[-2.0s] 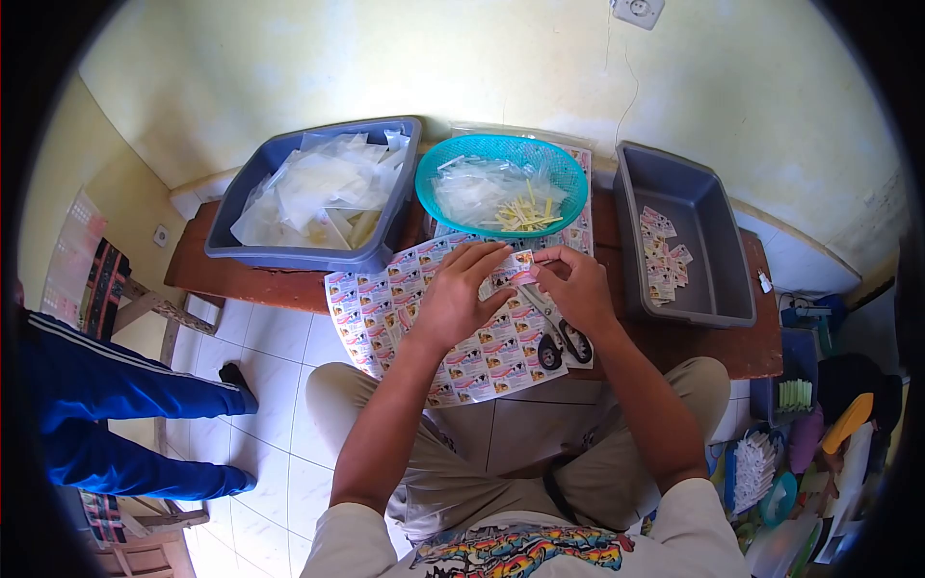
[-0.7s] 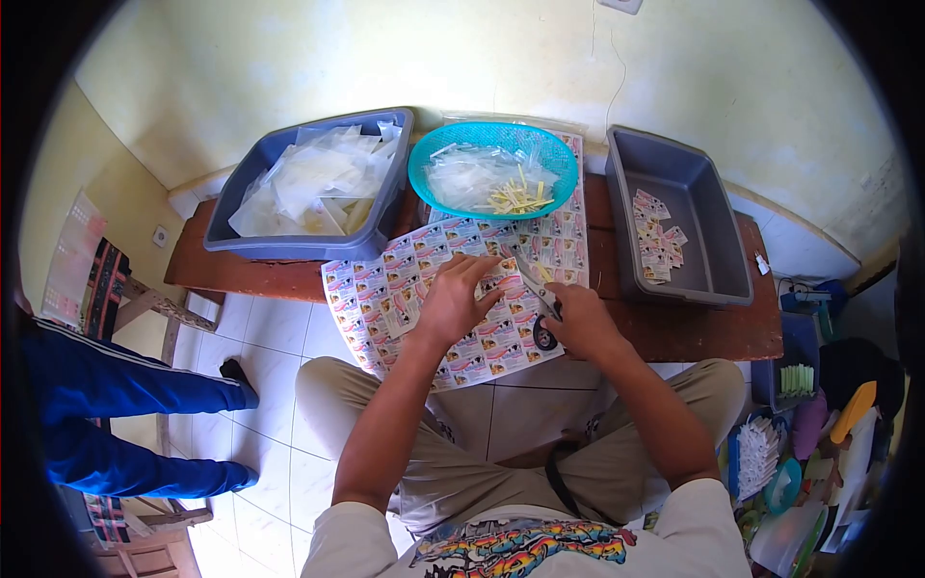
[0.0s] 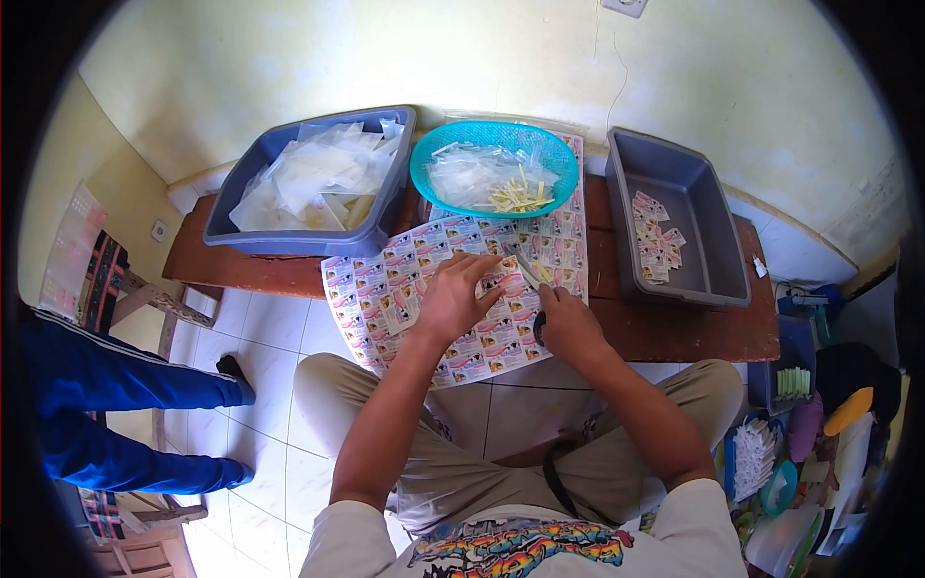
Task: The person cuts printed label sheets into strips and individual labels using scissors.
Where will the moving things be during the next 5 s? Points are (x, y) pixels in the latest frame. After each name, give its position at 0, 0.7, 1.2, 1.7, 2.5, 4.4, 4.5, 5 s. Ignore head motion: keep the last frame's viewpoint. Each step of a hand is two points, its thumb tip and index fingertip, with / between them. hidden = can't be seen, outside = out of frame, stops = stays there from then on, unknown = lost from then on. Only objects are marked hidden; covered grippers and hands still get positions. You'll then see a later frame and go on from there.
black-handled scissors: (543, 296) (547, 285) (542, 271) (535, 274) stops
small printed label strip: (507, 273) (501, 255) (495, 231) (498, 227) (501, 233) stops
left hand: (499, 290)/(499, 257) (494, 273)/(494, 250) (489, 251)/(489, 229) (490, 248)/(490, 227) (496, 251)/(493, 233) (494, 257)/(495, 238) unknown
right hand: (551, 320)/(546, 295) (554, 323)/(553, 273) (530, 319)/(539, 254) (528, 312)/(529, 253) stops

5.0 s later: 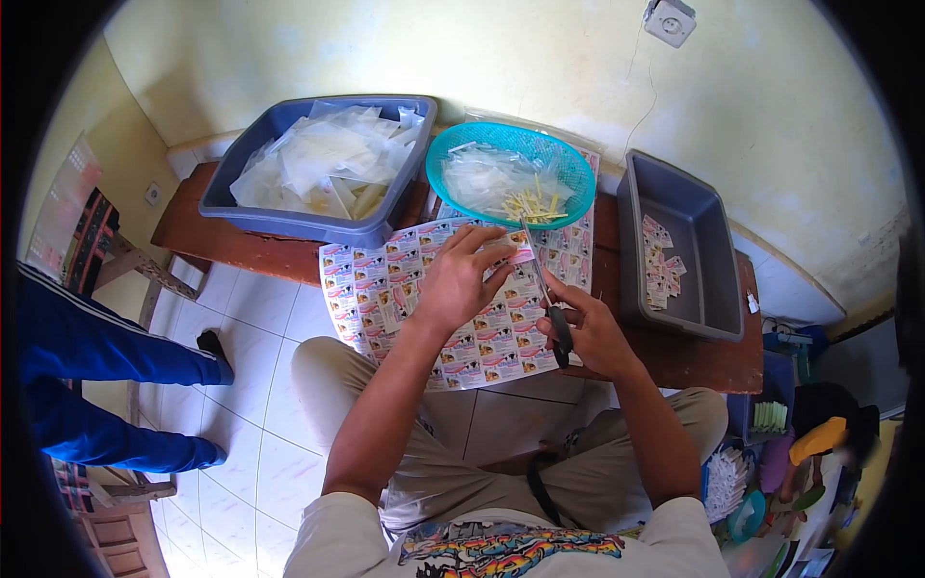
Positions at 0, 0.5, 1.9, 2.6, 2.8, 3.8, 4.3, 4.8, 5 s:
right hand: (536, 328)/(542, 270) (537, 327)/(540, 270) (533, 331)/(542, 273) (533, 331)/(541, 274) (535, 330)/(541, 272) (537, 333)/(543, 279) (551, 336)/(549, 293) stops

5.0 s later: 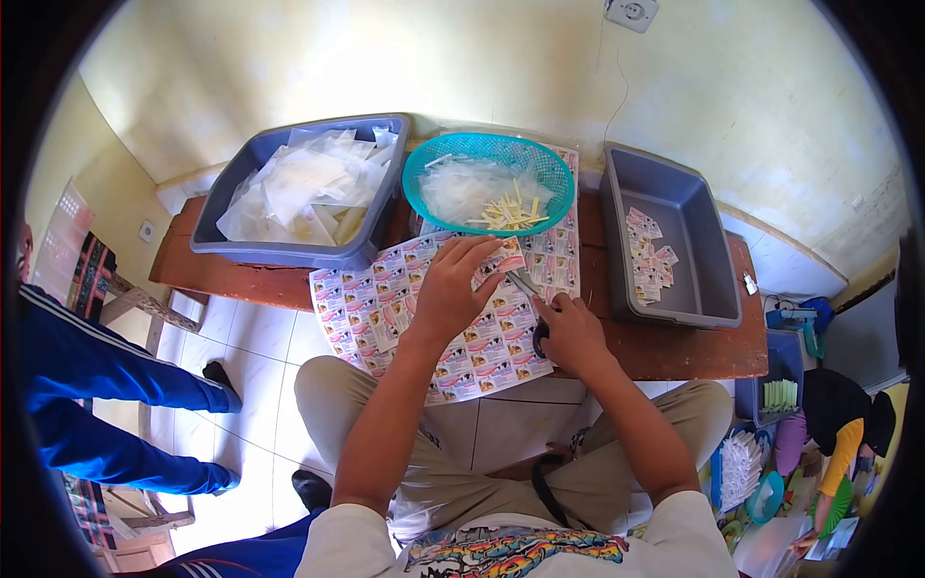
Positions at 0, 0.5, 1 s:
black-handled scissors: (538, 301) (549, 317) (549, 317)
small printed label strip: (507, 256) (525, 255) (577, 237)
left hand: (501, 276)/(499, 241) (517, 274)/(517, 235) (572, 259)/(582, 208)
right hand: (548, 339)/(538, 299) (548, 300)/(548, 264) (602, 244)/(596, 222)

